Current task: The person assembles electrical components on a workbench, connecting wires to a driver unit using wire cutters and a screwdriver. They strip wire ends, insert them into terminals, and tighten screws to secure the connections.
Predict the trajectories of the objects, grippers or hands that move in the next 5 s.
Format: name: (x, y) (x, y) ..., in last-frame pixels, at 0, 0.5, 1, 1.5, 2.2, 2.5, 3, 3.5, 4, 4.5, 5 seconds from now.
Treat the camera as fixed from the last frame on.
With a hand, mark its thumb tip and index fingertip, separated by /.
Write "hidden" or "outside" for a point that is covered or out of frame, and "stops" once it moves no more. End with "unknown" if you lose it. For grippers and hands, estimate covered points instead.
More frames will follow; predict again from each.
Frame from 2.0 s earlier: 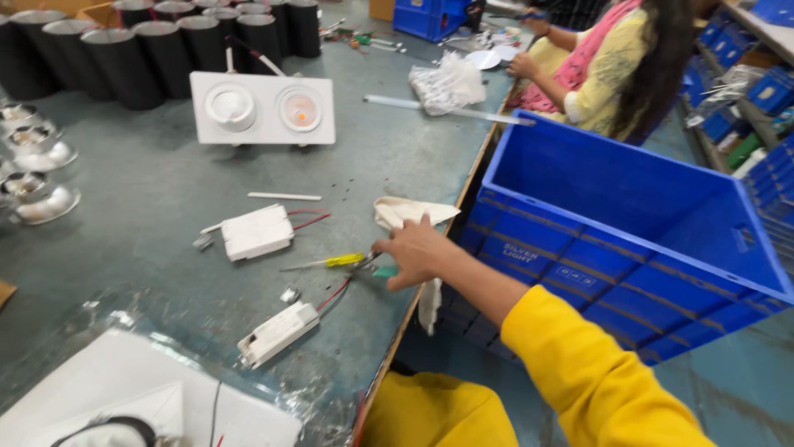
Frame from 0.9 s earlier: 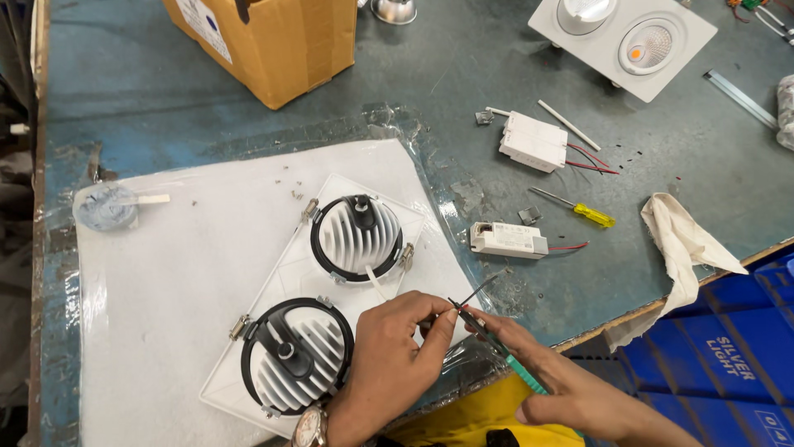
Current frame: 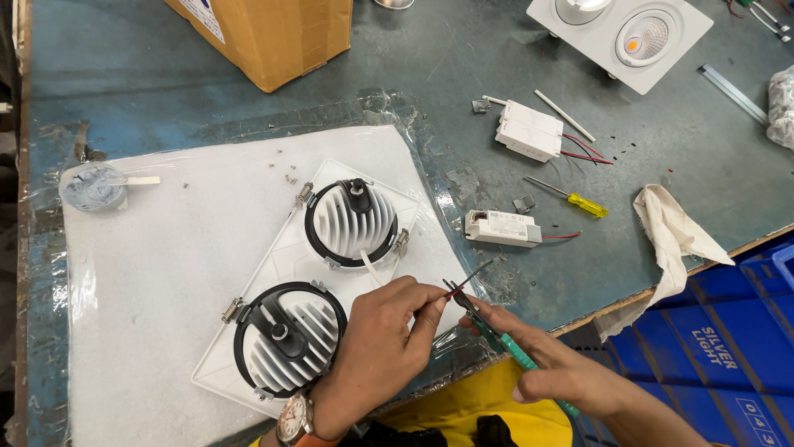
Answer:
green-handled wire cutters: (494, 333) (486, 338) (487, 341) (485, 346) (488, 350) (493, 336) (503, 327) (468, 351) (468, 350) (472, 354) (467, 356)
short black wire piece: (474, 273) (471, 275) (469, 278) (467, 280) (441, 279) (409, 274) stops
left hand: (440, 304)/(444, 298) (440, 306)/(442, 303) (439, 311)/(441, 309) (437, 318)/(443, 312) (437, 320)/(444, 315) (441, 314)/(447, 309) (434, 302)/(436, 286) (431, 312)/(429, 306) (436, 311)/(433, 309) stops
right hand: (529, 384)/(489, 318) (521, 400)/(474, 320) (524, 378)/(487, 325) (521, 383)/(473, 328) (514, 391)/(482, 331) (527, 391)/(468, 321) (533, 379)/(476, 306) (496, 402)/(452, 333) (477, 401)/(463, 330) (482, 404)/(466, 326) (474, 401)/(462, 329)

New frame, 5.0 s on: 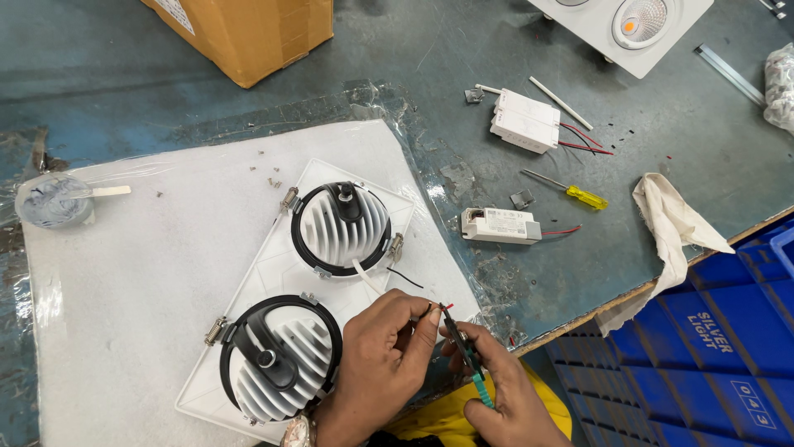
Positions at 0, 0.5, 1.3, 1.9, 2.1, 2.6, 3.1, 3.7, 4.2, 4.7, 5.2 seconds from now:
green-handled wire cutters: (466, 355) (466, 357) (535, 366) (484, 366) (482, 366) (482, 360) (484, 359) (480, 362) (739, 318) (427, 165) (438, 161)
left hand: (435, 316)/(431, 317) (435, 318)/(432, 319) (433, 318)/(433, 306) (431, 335)/(438, 316) (432, 335)/(435, 324) (435, 331)/(435, 324) (435, 332)/(438, 318) (433, 333)/(436, 321) (437, 323)/(438, 313) (428, 326)/(423, 319) (426, 333)/(423, 327)
right hand: (475, 402)/(461, 328) (471, 400)/(450, 352) (544, 396)/(527, 330) (495, 406)/(470, 332) (493, 402)/(470, 328) (493, 402)/(462, 340) (494, 403)/(466, 362) (489, 402)/(462, 358) (699, 326)/(707, 255) (413, 189)/(408, 140) (458, 331)/(456, 321)

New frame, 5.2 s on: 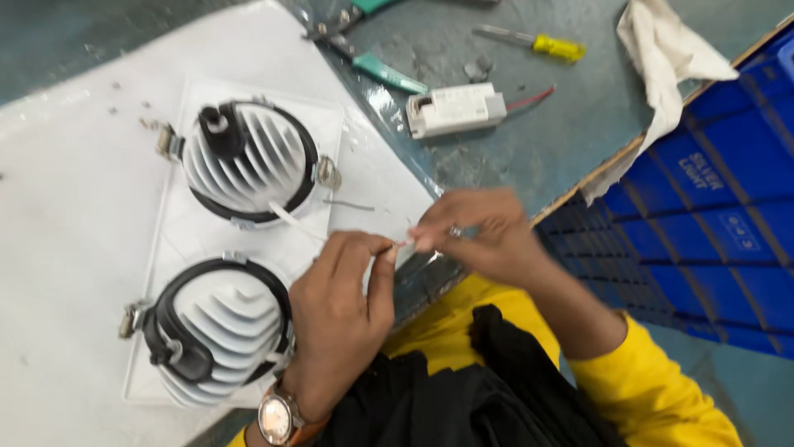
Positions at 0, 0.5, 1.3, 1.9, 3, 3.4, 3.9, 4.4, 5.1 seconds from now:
yellow-handled screwdriver: (536, 42) (536, 42) (536, 42) (536, 42) (550, 46) (571, 68) (534, 149) (473, 193) (472, 211)
white LED driver with open terminals: (455, 109) (446, 142) (418, 231) (411, 246) (422, 225) stops
white cable with red and black leads: (308, 230) (308, 224) (311, 232) (312, 227) (322, 235) (322, 237) (326, 233) stops
left hand: (388, 252)/(382, 247) (382, 264)/(377, 255) (382, 265)/(372, 252) (377, 257)/(375, 250) (381, 268)/(373, 261) (384, 274)/(378, 265) (388, 268)/(382, 259) (386, 260)/(381, 253) (383, 261)/(379, 256)
right hand: (428, 239)/(424, 230) (462, 165)/(432, 123) (437, 260)/(404, 219) (399, 243)/(398, 238) (570, 66)/(572, 49) (611, 91)/(605, 81) (603, 133)/(592, 114) (496, 188)/(528, 125) (440, 230)/(430, 200)

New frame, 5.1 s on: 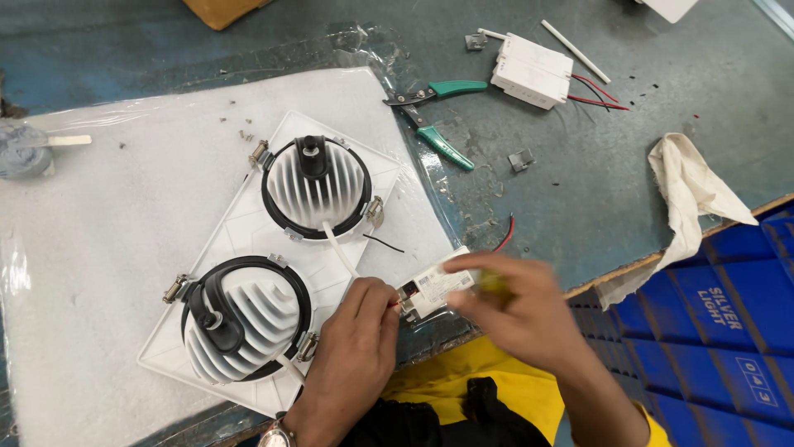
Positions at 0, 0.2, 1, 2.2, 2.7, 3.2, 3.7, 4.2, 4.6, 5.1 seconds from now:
yellow-handled screwdriver: (489, 283) (437, 294) (477, 270) (470, 290) (457, 289) (499, 277) (509, 274) (470, 284) (452, 277) (460, 278)
white cable with red and black leads: (349, 263) (350, 265) (345, 261) (343, 263) (342, 264) (334, 269) (333, 269) (339, 266) (343, 263) (346, 261)
left hand: (395, 307)/(392, 302) (395, 310)/(393, 302) (393, 308)/(389, 302) (394, 315)/(388, 302) (388, 315)/(384, 303) (381, 315)/(375, 307) (379, 313)/(373, 306) (385, 308)/(380, 301) (390, 306)/(384, 298) (393, 304)/(388, 297)
right hand: (454, 294)/(451, 264) (413, 304)/(414, 293) (445, 291)/(446, 257) (456, 306)/(448, 252) (442, 305)/(428, 255) (468, 303)/(462, 246) (492, 299)/(495, 233) (457, 293)/(478, 252) (434, 292)/(457, 241) (456, 285)/(492, 246)

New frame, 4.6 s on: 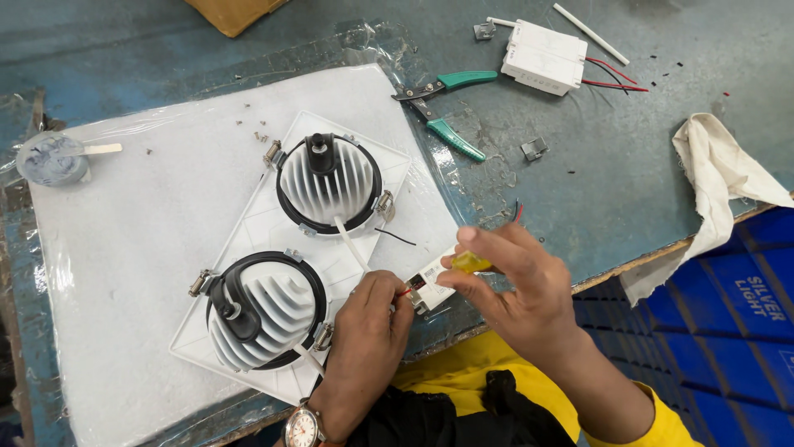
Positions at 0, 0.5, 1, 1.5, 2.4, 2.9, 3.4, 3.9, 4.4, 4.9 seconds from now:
yellow-handled screwdriver: (459, 264) (470, 264) (455, 269) (447, 279) (498, 262) (502, 269) (498, 275) (496, 277) (483, 282) (476, 281)
left hand: (405, 298)/(400, 291) (408, 296)/(403, 289) (409, 298)/(404, 290) (410, 300)/(405, 293) (415, 300)/(411, 292) (424, 303)/(418, 296) (426, 311)/(417, 307) (424, 305)/(417, 300) (415, 313)/(413, 285) (418, 309)/(415, 286)
right hand: (448, 283)/(468, 231) (469, 276)/(503, 235) (455, 282)/(474, 245) (452, 289)/(461, 263) (494, 275)/(537, 244) (508, 278)/(547, 259) (509, 280)/(543, 267) (508, 284)/(544, 266) (499, 289)/(531, 266) (490, 289)/(515, 265)

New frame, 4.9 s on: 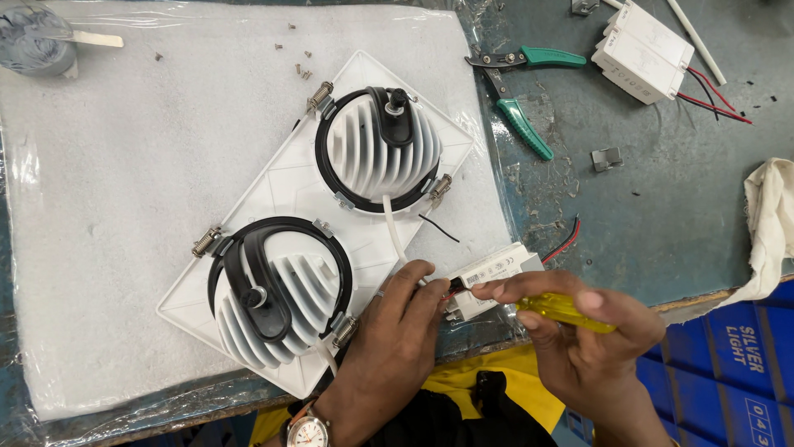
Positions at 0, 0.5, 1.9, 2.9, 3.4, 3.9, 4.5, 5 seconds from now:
yellow-handled screwdriver: (526, 303) (520, 303) (520, 310) (625, 251) (617, 250) stops
white LED driver with open terminals: (491, 281) (491, 281) (491, 281) (491, 281) (491, 281) (491, 281) (491, 281) (476, 268)
white LED driver with covered terminals: hidden hidden hidden hidden hidden (359, 349) (405, 329) (436, 343)
white twin downlight fixture: (329, 221) (329, 221) (329, 221) (327, 217) (329, 199) (321, 187) (299, 207) (299, 207)
left hand: (437, 308)/(439, 283) (435, 310)/(440, 290) (426, 326)/(441, 292) (280, 389)/(305, 371) (296, 371)/(353, 361) (285, 339)/(291, 277) (287, 361)/(269, 323) (423, 316)/(418, 264)
right hand: (525, 307)/(573, 294) (520, 309)/(561, 304) (518, 315)/(559, 310) (621, 248)/(606, 245) (443, 358)/(436, 349) (369, 369)/(375, 327) (461, 319)/(446, 291) (576, 169)/(600, 137)

